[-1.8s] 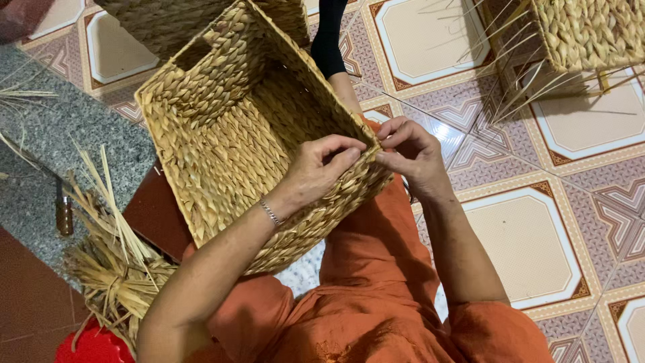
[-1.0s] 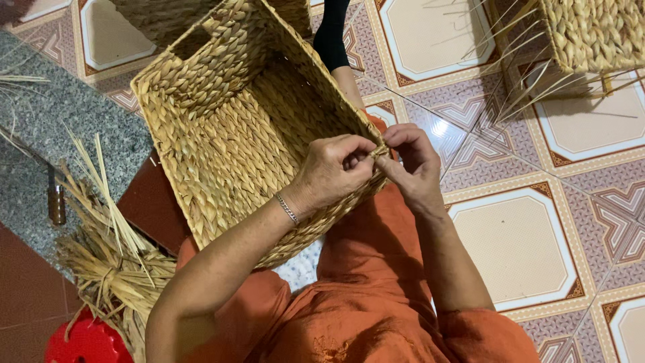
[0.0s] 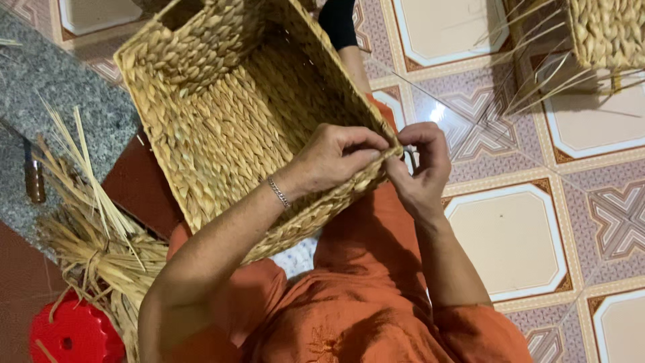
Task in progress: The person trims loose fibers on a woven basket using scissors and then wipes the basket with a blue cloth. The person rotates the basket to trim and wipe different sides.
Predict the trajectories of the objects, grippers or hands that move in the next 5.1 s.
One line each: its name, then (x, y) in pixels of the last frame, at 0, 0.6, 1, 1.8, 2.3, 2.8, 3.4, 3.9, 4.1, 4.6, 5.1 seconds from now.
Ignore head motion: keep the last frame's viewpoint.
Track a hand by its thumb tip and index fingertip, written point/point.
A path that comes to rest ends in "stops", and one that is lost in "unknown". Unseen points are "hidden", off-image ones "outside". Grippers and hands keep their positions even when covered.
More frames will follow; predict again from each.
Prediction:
rectangular woven basket: (252, 113) (245, 136) (246, 134) (228, 166) (253, 179) (262, 180) (237, 186) (223, 190) (236, 182) (261, 160) (251, 158)
large black scissors: (410, 159) (410, 159) (410, 159) (410, 159) (410, 159) (410, 159) (410, 159) (425, 171) (430, 175) (441, 183) (447, 176)
left hand: (377, 156)/(386, 146) (378, 157)/(373, 148) (160, 187)/(138, 166) (150, 222)/(174, 208) (156, 229)/(188, 212) (164, 214)/(200, 209) (142, 219)/(179, 191) (117, 229)/(141, 193) (157, 218)/(149, 192) (167, 192)/(167, 185) (141, 173)/(140, 165)
right hand: (390, 158)/(406, 144) (395, 156)/(395, 139) (389, 167)/(393, 131) (357, 220)/(334, 210) (342, 212)/(349, 168) (341, 209)/(341, 169) (313, 193)/(321, 154) (426, 165)/(429, 160) (430, 170)/(428, 163) (436, 187)/(441, 177) (449, 176)/(452, 171)

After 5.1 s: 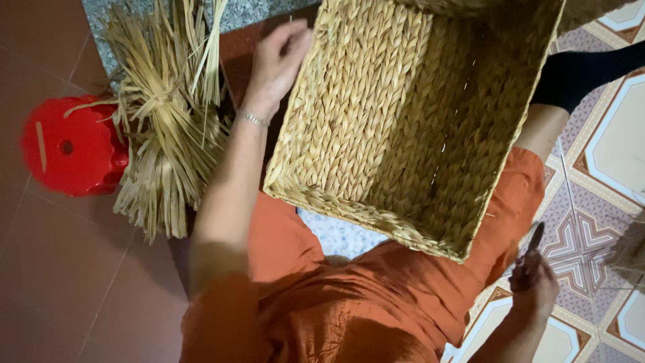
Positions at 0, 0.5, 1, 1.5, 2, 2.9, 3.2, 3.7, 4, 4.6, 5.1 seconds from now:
rectangular woven basket: (411, 113) (397, 110) (397, 106) (385, 89) (420, 87) (412, 85) (409, 81) (407, 90) (405, 91) (403, 90) (392, 85)
large black scissors: (531, 252) (538, 161) (505, 168) (494, 166) (422, 176) (540, 172) (562, 184) (530, 156) (539, 158) (537, 141) (527, 162)
left hand: (307, 42)/(301, 30) (301, 27)/(300, 21) (282, 59)/(282, 47) (293, 13)/outside (424, 191)/(450, 83) (450, 100)/(446, 104) (456, 89)/(452, 92) (393, 48)/outside (391, 55)/outside (388, 56)/outside outside
right hand: (534, 253)/(535, 250) (516, 173)/(528, 153) (488, 151)/(518, 139) (471, 161)/(476, 158) (409, 179)/(409, 178) (502, 186)/(544, 135) (520, 188)/(566, 140) (517, 172)/(505, 133) (521, 186)/(506, 131) (507, 157)/(468, 112) (494, 173)/(486, 112)

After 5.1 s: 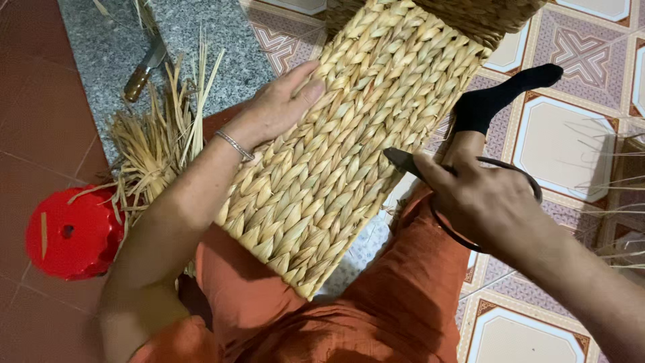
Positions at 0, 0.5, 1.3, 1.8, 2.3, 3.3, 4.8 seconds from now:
rectangular woven basket: (348, 143) (356, 142) (354, 148) (356, 140) (367, 140) (332, 143) (339, 143)
large black scissors: (448, 179) (482, 184) (496, 105) (503, 69) (500, 109) (493, 188) (477, 245)
left hand: (324, 90)/(313, 62) (316, 111)/(304, 70) (192, 201)/(194, 182) (224, 190)/(230, 174) (211, 125)/(226, 118) (207, 162)/(187, 152) (333, 202)/(335, 199)
right hand: (434, 194)/(414, 151) (464, 203)/(460, 182) unknown

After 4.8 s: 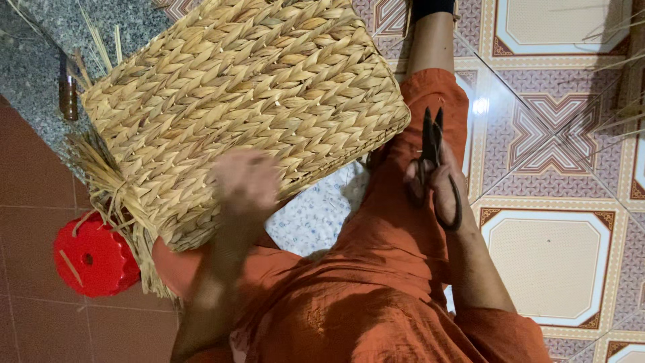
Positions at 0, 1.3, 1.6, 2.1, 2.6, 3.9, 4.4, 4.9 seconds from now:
rectangular woven basket: (247, 113) (247, 113) (247, 113) (247, 113) (240, 99) (237, 66) (267, 47) (271, 33)
large black scissors: (432, 163) (397, 182) (368, 191) (436, 101) outside (446, 102) (423, 128) (503, 48)
left hand: (266, 170)/(267, 167) (382, 191)/(391, 183) (365, 201)/(358, 209) (103, 174)/(104, 167) (122, 123)/(113, 126) (112, 196)/(136, 188) (147, 165)/(141, 156) (144, 155)/(151, 151)
right hand: (450, 165)/(426, 132) (378, 197)/(395, 144) (369, 210)/(359, 162) (417, 113)/(428, 80) (364, 1)/outside (446, 92)/(441, 74) (412, 148)/(414, 111) (489, 35)/(499, 17)

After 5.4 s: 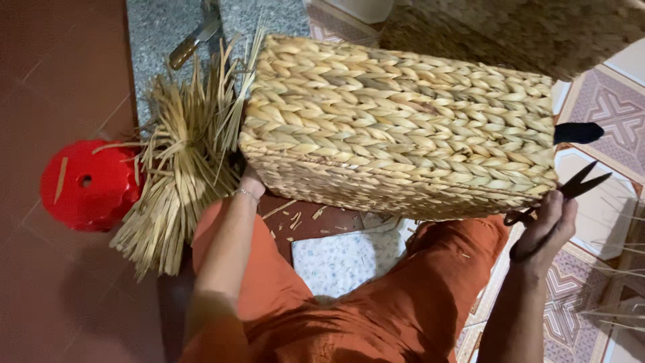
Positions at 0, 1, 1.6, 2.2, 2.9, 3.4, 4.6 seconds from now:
rectangular woven basket: (401, 129) (384, 88) (383, 109) (402, 181) (398, 190) (396, 200) (394, 152)
large black scissors: (554, 200) (523, 199) (540, 234) (567, 290) (543, 305) (490, 292) (555, 242)
left hand: (259, 142)/(269, 135) (215, 95)/(226, 102) (276, 84)/(240, 52) (371, 224)/(371, 216) (421, 243)/(419, 243) (420, 254)/(416, 251) (239, 105)/(245, 116)
right hand: (560, 194)/(551, 186) (523, 183)/(519, 178) (442, 185)/(439, 179) (543, 286)/(571, 258) (517, 319)/(524, 266) (491, 300)/(486, 249) (510, 247)/(533, 215)

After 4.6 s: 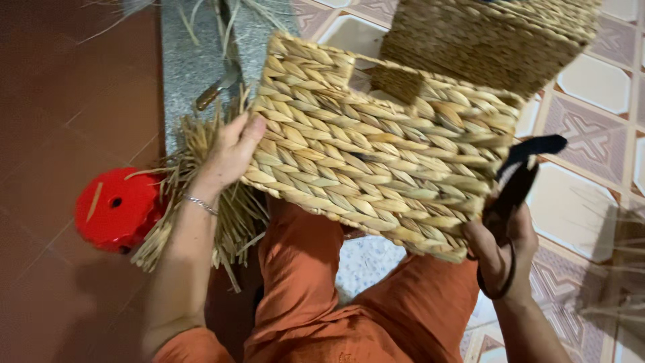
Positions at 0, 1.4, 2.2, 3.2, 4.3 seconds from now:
rectangular woven basket: (378, 146) (365, 180) (373, 175) (375, 206) (377, 220)
large black scissors: (504, 217) (549, 188) (460, 270) (448, 283) (440, 292)
left hand: (261, 119)/(262, 133) (289, 75)/(290, 72) (262, 170)/(279, 151) (270, 218)/(270, 227) (301, 168)/(309, 164)
right hand: (472, 225)/(486, 200) (533, 194)/(535, 158) (435, 273)/(452, 243) (444, 256)/(430, 246) (427, 269)/(421, 259)

